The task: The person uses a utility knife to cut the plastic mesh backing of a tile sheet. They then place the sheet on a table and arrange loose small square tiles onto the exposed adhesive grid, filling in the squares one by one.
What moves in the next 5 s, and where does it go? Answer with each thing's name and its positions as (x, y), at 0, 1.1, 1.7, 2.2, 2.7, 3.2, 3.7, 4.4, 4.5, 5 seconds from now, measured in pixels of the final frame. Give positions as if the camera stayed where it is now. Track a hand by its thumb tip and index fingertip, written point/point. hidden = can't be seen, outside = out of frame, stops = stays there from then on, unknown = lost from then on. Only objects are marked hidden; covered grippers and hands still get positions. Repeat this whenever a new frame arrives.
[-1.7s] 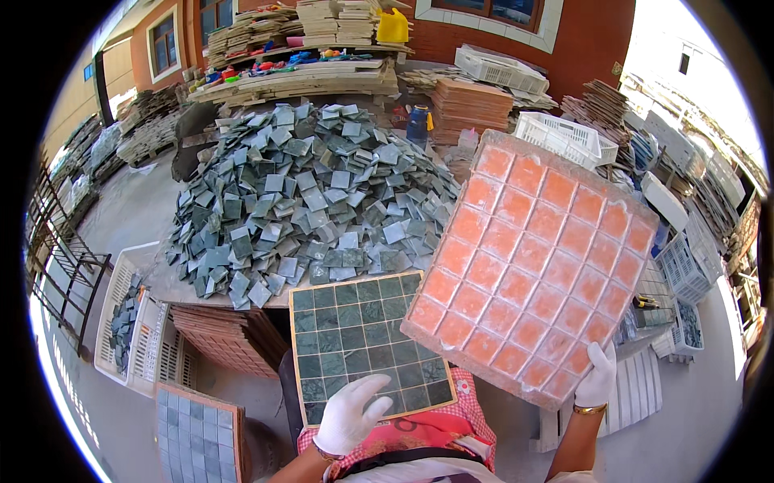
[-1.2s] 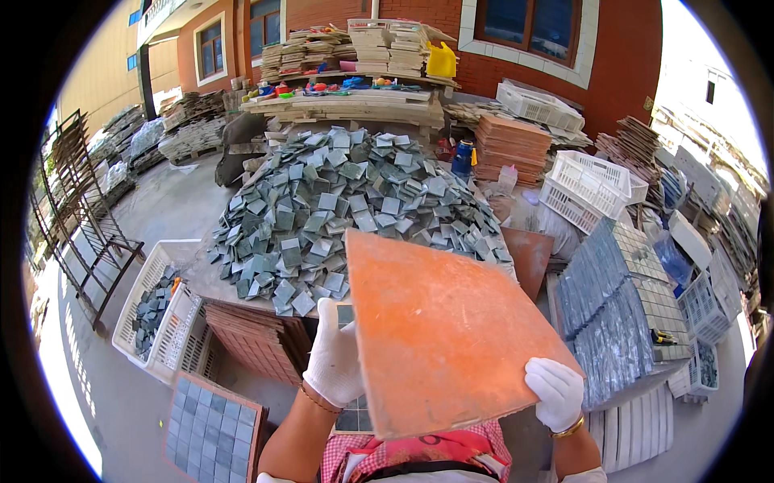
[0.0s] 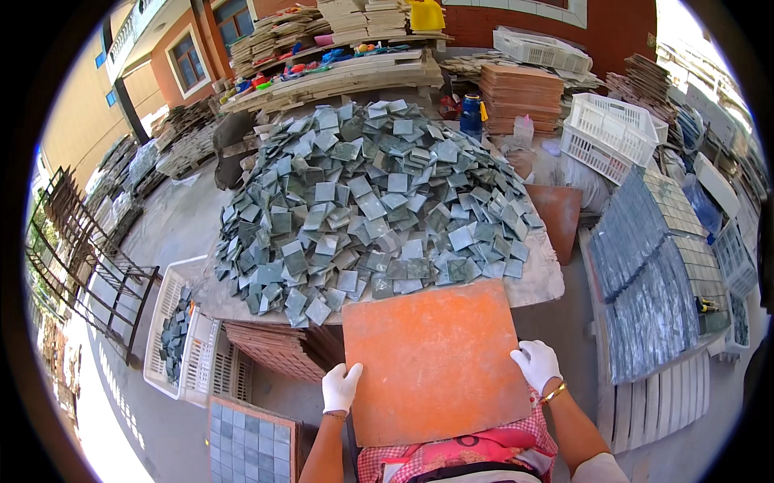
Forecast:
reddish-orange grid tray: (433, 362) (415, 347) (439, 387) (432, 362) (431, 360) (430, 358) (435, 371) (439, 388) (439, 388) (424, 369)
yellow grid tray: hidden hidden (440, 373) (438, 369) (436, 372) (432, 373) (432, 371) (458, 256) (501, 170) (434, 194)
left hand: (356, 366)/(351, 377) (342, 347)/(344, 330) (355, 388)/(359, 373) (370, 330)/(368, 310) (383, 322)/(379, 305) (379, 363)/(370, 336) (325, 373)/(326, 353) (286, 386)/(293, 364) (299, 391)/(305, 377) (340, 415)/(343, 405)
right hand: (512, 355)/(518, 356) (520, 326)/(513, 306) (520, 349)/(507, 342) (490, 303)/(486, 289) (471, 307)/(476, 289) (485, 346)/(487, 319) (527, 338)/(518, 320) (565, 292)/(545, 268) (571, 246)/(562, 218) (460, 235)/(451, 217)

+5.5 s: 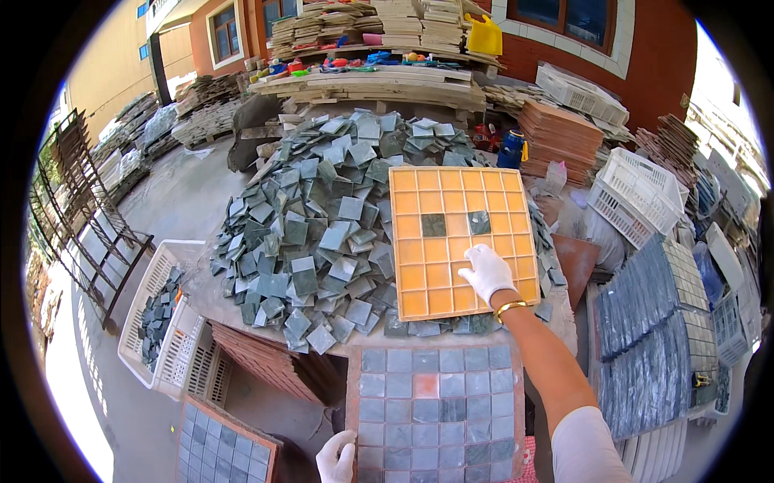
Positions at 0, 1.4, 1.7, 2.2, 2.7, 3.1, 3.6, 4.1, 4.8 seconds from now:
reddish-orange grid tray: (437, 413) (408, 425) (415, 424) (415, 425) (415, 423) (433, 421) (446, 412) (455, 413) (438, 419)
dark green square tile: (433, 225) (434, 378) (432, 377) (425, 386) hidden hidden hidden hidden (427, 385)
left hand: (350, 443)/(353, 434) (354, 443)/(356, 436) (353, 441)/(355, 435) (353, 442)/(355, 435) (360, 442)/(359, 432) (428, 396)/(415, 361) (432, 409)/(408, 365) (471, 431)/(461, 384) outside/(437, 452)
right hand: (462, 271)/(468, 260) (443, 369)/(441, 358) (442, 369)/(439, 362) (431, 399)/(432, 377) (421, 394)/(420, 370) (484, 380)/(483, 362) (509, 399)/(513, 387) (517, 400)/(520, 387) (457, 482)/(452, 454)

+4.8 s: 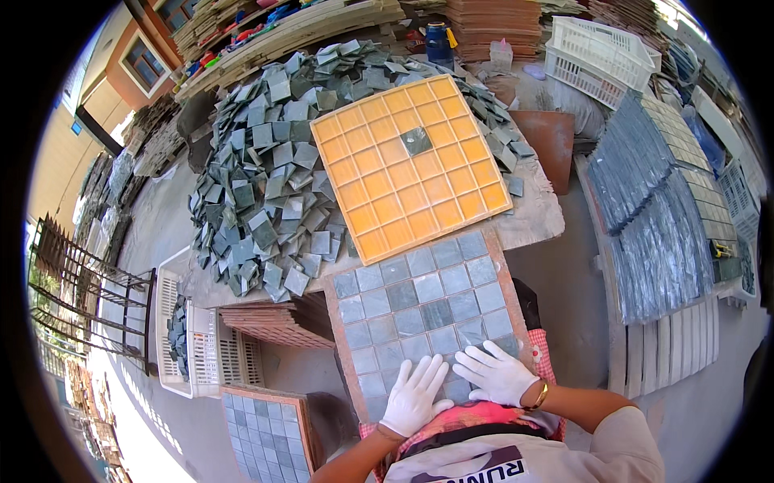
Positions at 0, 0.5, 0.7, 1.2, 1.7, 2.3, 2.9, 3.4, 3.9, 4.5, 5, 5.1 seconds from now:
reddish-orange grid tray: (426, 328) (426, 328) (426, 328) (426, 328) (429, 329) (411, 362) (296, 426) (279, 438) (291, 437) (266, 426) stops
dark green square tile: (400, 296) (400, 296) (400, 296) (400, 296) (399, 296) (366, 335) hidden hidden hidden hidden hidden hidden
left hand: (451, 404)/(441, 365) (419, 397)/(390, 366) (404, 356)/(377, 326) (404, 329)/(377, 297) (351, 380)/(342, 364) (338, 418)/(345, 405) outside/(316, 477) outside outside (273, 446)/(273, 448) (386, 399)/(382, 393) (385, 405)/(380, 398)
right hand: (473, 396)/(458, 365) (439, 405)/(423, 371) (401, 369)/(393, 330) (477, 287)/(488, 246) (525, 337)/(526, 314) (527, 352)/(518, 332) (331, 378)/(331, 369) (275, 400)/(275, 392) (323, 339)/(316, 342) (489, 214)/(471, 221) (469, 218)/(453, 237) (470, 220)/(452, 237)

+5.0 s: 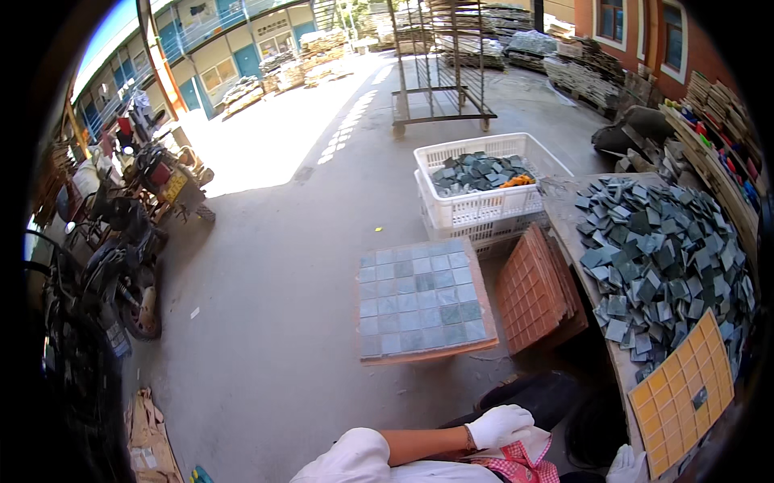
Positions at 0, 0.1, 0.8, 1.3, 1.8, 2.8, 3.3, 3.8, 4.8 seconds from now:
yellow grid tray: (685, 392) (685, 392) (687, 394) (659, 423) (581, 453) (603, 444) stops
green tile with white marks: (699, 398) (699, 398) (704, 391) (681, 422) (600, 452) (605, 448) (605, 448) (605, 448) hidden
bunch of loose gray-green tiles: hidden hidden hidden hidden (667, 401) (667, 404) (667, 403) (654, 401) (602, 425)
left hand: (523, 433)/(524, 426) (516, 433)/(519, 426) (512, 435)/(517, 432) (577, 384)/(582, 394) (522, 419)/(532, 415) (664, 360)/(669, 343) (666, 359)/(675, 343) (663, 368)/(670, 360) (645, 382)/(656, 351)
right hand: (641, 440)/(626, 432) (645, 443)/(631, 434) (657, 456)/(650, 445) (611, 477)/(605, 470) outside (686, 418)/(692, 423) (692, 424)/(694, 429) (682, 398)/(683, 400) (678, 390)/(684, 393)

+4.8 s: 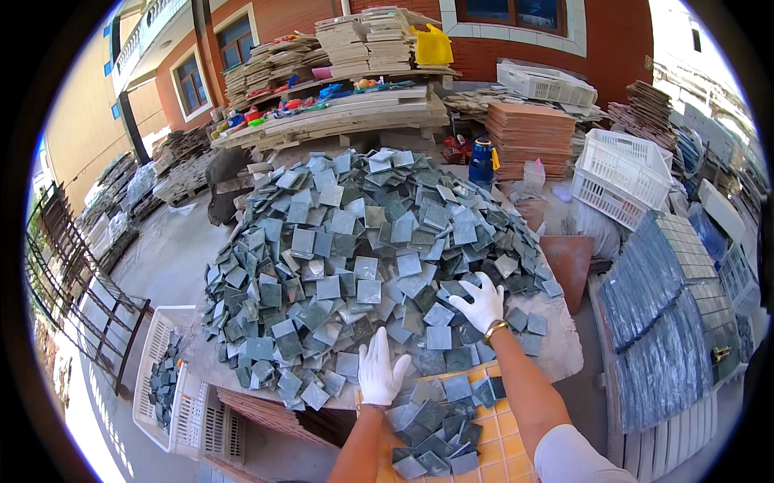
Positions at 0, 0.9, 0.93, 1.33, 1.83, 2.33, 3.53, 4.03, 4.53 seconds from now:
bunch of loose gray-green tiles: (435, 417) (411, 386) (416, 386) (414, 387) (428, 394) (435, 403) (445, 425) (443, 422) (436, 423)
left hand: (409, 357)/(381, 330) (361, 339)/(355, 320) (365, 340)/(357, 321) (357, 339)/(351, 320) (399, 357)/(390, 330) (421, 377)/(419, 346) (451, 452)/(435, 414) (430, 423)/(416, 388) outside/(390, 473)
right hand: (452, 300)/(465, 284) (473, 319)/(481, 319) (470, 320)/(477, 321) (466, 306)/(483, 295) (453, 322)/(471, 302) (452, 350)/(454, 337) (439, 442)/(441, 409) (442, 418)/(435, 392) (487, 478)/(480, 456)

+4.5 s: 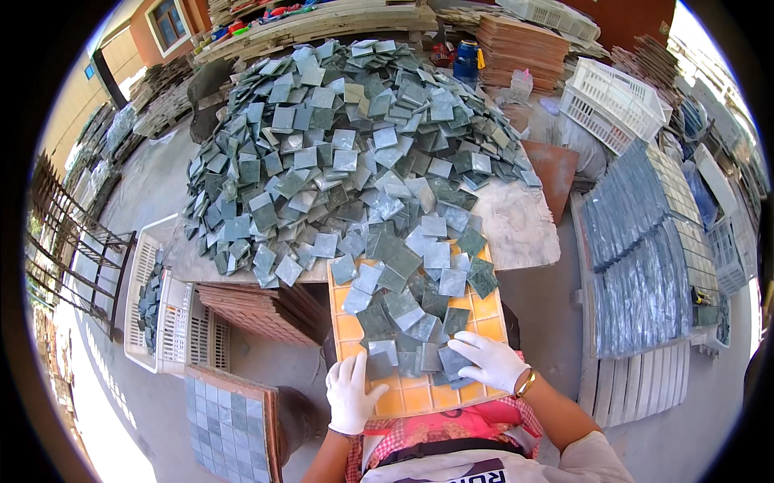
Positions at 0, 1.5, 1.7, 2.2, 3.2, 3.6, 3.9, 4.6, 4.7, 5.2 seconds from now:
gray square tile: (382, 354) (382, 354) (382, 354) (386, 352) (384, 370) (384, 393) (366, 400) (365, 403) (365, 402) (357, 400)
blue-gray square tile: (453, 360) (454, 377) (454, 377) (455, 376) (454, 379) (448, 382) (444, 384) (434, 389) (436, 388) (420, 391)
left hand: (383, 387)/(364, 356) (365, 408)/(354, 384) (360, 408)/(349, 384) (389, 362)/(377, 326) (394, 383)/(378, 350) (351, 396)/(334, 371) (371, 414)/(358, 386) (375, 420)/(364, 399) (380, 419)/(370, 398) (402, 410)/(396, 387)
right hand: (463, 368)/(456, 341) (508, 370)/(504, 361) (500, 385)/(496, 370) (454, 382)/(458, 348) (458, 349)/(468, 332) (392, 387)/(394, 379) (407, 385)/(403, 367) (452, 394)/(438, 379) (449, 393)/(433, 380) (430, 392)/(420, 373)

